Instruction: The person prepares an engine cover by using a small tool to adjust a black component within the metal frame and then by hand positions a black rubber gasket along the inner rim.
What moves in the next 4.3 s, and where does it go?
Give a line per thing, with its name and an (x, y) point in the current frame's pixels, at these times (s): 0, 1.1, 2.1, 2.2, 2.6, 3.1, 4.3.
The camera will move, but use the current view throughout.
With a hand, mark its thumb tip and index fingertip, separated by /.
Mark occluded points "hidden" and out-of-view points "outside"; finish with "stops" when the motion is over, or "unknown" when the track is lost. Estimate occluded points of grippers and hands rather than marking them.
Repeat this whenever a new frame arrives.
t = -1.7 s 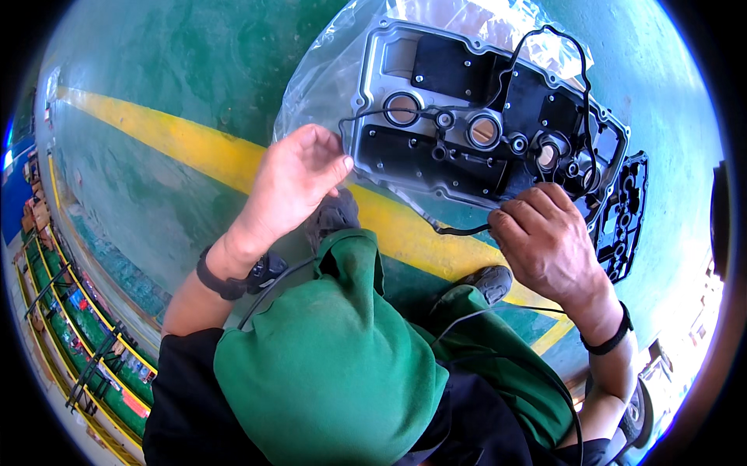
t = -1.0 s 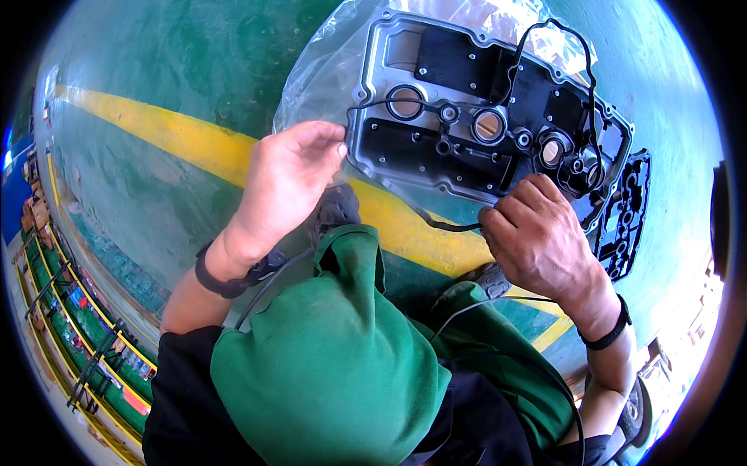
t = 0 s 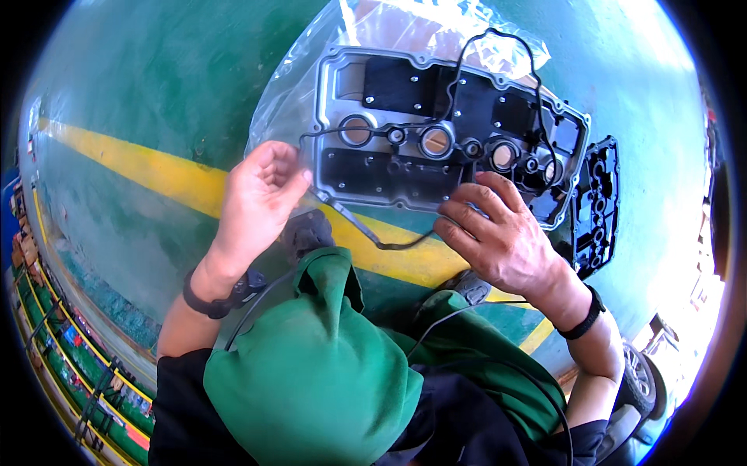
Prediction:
black rubber gasket: (438, 130) (483, 78) (617, 116) (635, 134) (653, 159) (589, 45) hidden
left hand: (307, 173)/(300, 161) (231, 7)/(233, 21) outside (605, 40)/outside unknown
right hand: (462, 240)/(452, 221) (570, 156)/(555, 138) (680, 127)/(659, 109) (698, 123)/(670, 86) unknown

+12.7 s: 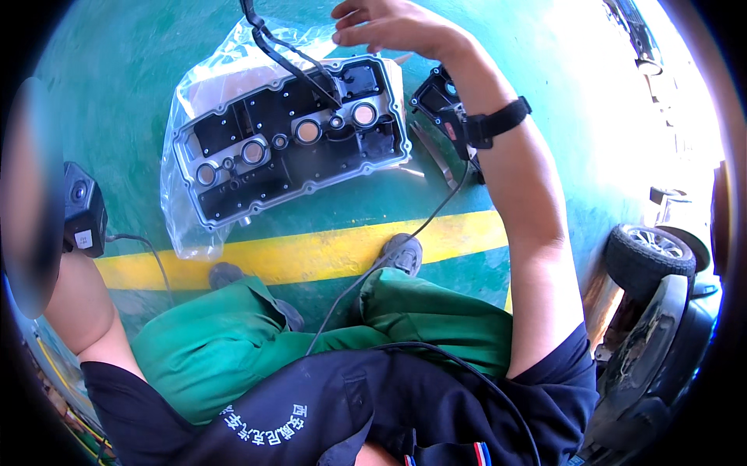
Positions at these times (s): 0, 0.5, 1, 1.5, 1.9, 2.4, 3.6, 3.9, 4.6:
black rubber gasket: hidden (285, 53) (205, 34) (286, 126) (292, 135) (291, 139) (297, 147) stops
right hand: (326, 39)/(336, 11) (292, 85)/(293, 43) (352, 8)/(345, 5) (376, 79)/(372, 70) (379, 81)/(376, 78) (388, 132)/(390, 118) (417, 150)/(408, 131) (420, 154)/(408, 135) (413, 155)/(406, 140)

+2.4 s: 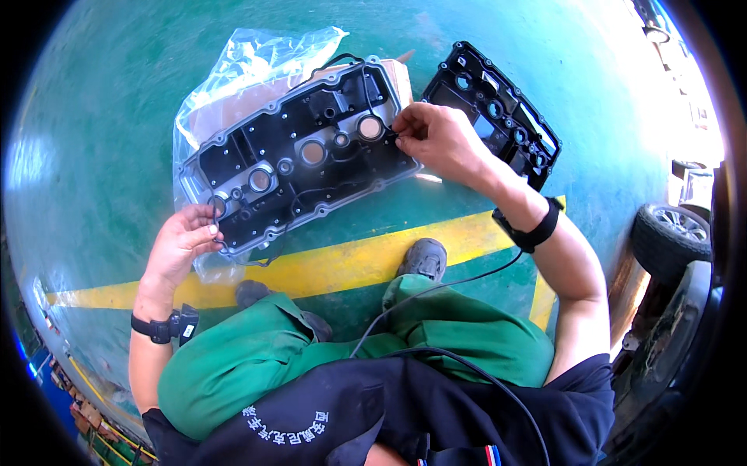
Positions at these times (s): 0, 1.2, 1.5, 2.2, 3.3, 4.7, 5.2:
black rubber gasket: (298, 161) (306, 166) (309, 163) (310, 166) (304, 166) (228, 85) (209, 65)
left hand: (212, 224)/(215, 211) (226, 260)/(219, 248) (222, 261)/(216, 254) (220, 263)/(215, 257) (222, 263)/(216, 250) (133, 177)/(138, 161) (145, 145)/(141, 129)
right hand: (398, 142)/(399, 126) (431, 157)/(421, 136) (435, 161)/(421, 141) (427, 163)/(419, 146) (426, 174)/(417, 165) outside unknown

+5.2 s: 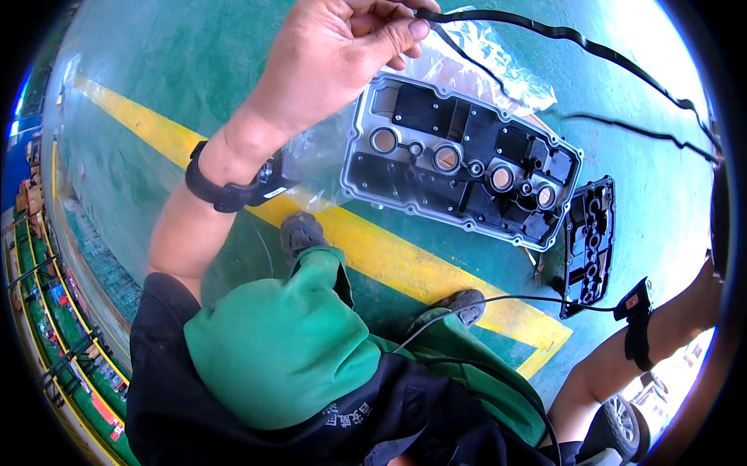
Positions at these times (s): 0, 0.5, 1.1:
black rubber gasket: (572, 76) (551, 180) (481, 149)
left hand: (420, 29)/(427, 12) (366, 86)/(379, 83) (354, 80)/(361, 78)

